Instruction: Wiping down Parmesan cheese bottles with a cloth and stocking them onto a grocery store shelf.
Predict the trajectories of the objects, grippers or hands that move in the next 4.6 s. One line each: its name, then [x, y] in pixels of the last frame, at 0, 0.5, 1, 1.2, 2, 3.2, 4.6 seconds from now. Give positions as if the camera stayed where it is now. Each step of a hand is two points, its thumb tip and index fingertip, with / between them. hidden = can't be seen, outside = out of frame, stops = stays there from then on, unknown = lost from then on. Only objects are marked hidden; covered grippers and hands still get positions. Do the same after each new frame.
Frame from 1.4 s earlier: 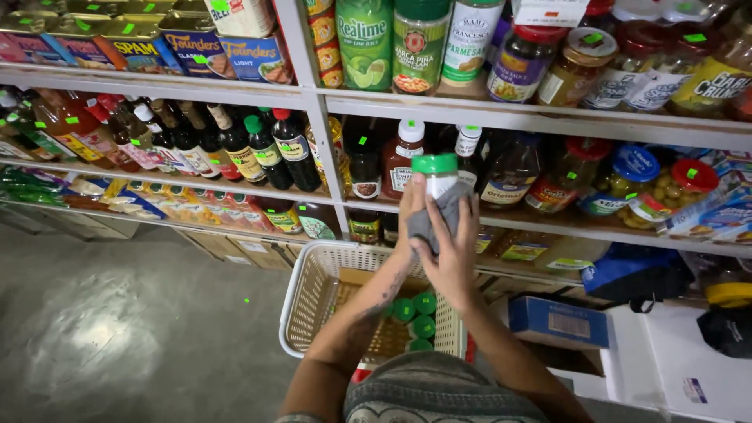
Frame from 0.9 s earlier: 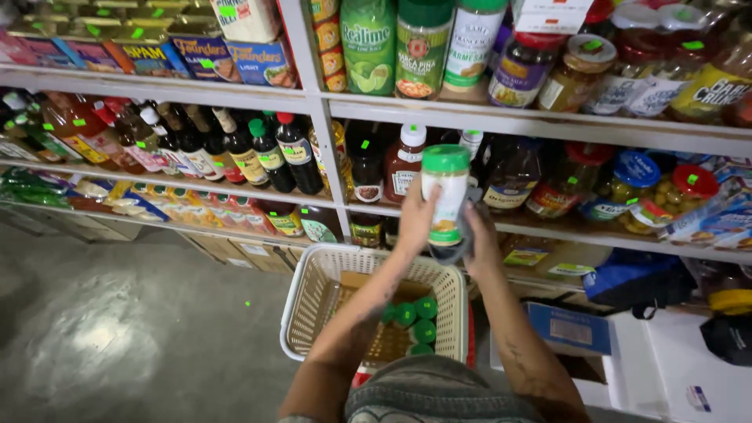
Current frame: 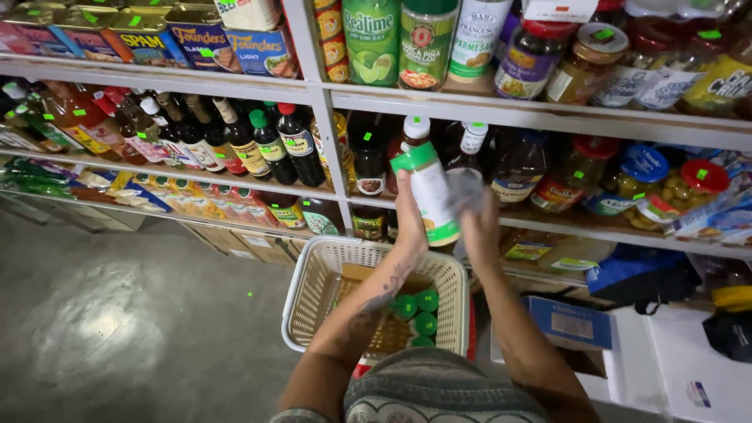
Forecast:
Parmesan bottle with green lid: [428, 195] [432, 205] [442, 198] [434, 183] [530, 99] outside outside
gray cloth: [465, 195] [477, 192] [473, 181] [433, 225] [504, 173] [505, 103] [500, 113]
left hand: [401, 169]/[426, 172] [445, 231]/[427, 189] [457, 217]/[433, 187] [434, 185]/[423, 172] [538, 146]/[501, 36] [503, 43]/[471, 10] [516, 56]/[504, 14]
right hand: [458, 201]/[468, 181] [477, 180]/[475, 173] [481, 163]/[465, 158] [427, 222]/[452, 183] [489, 134]/[527, 99] [524, 67]/[528, 53] [502, 66]/[508, 19]

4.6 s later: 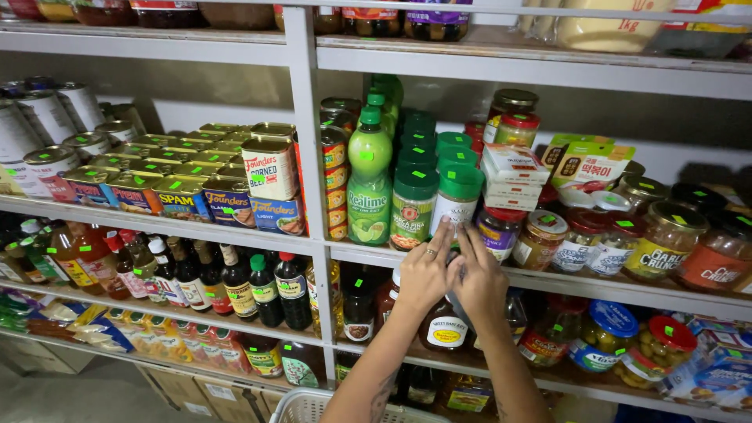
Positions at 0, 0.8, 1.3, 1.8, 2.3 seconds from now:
gray cloth: [458, 294] [460, 316] [421, 410] outside outside
left hand: [464, 255]/[453, 225] [468, 258]/[450, 229] [437, 407]/[420, 360] outside outside
right hand: [457, 257]/[456, 227] [464, 262]/[458, 256] [425, 368]/[430, 367] outside outside

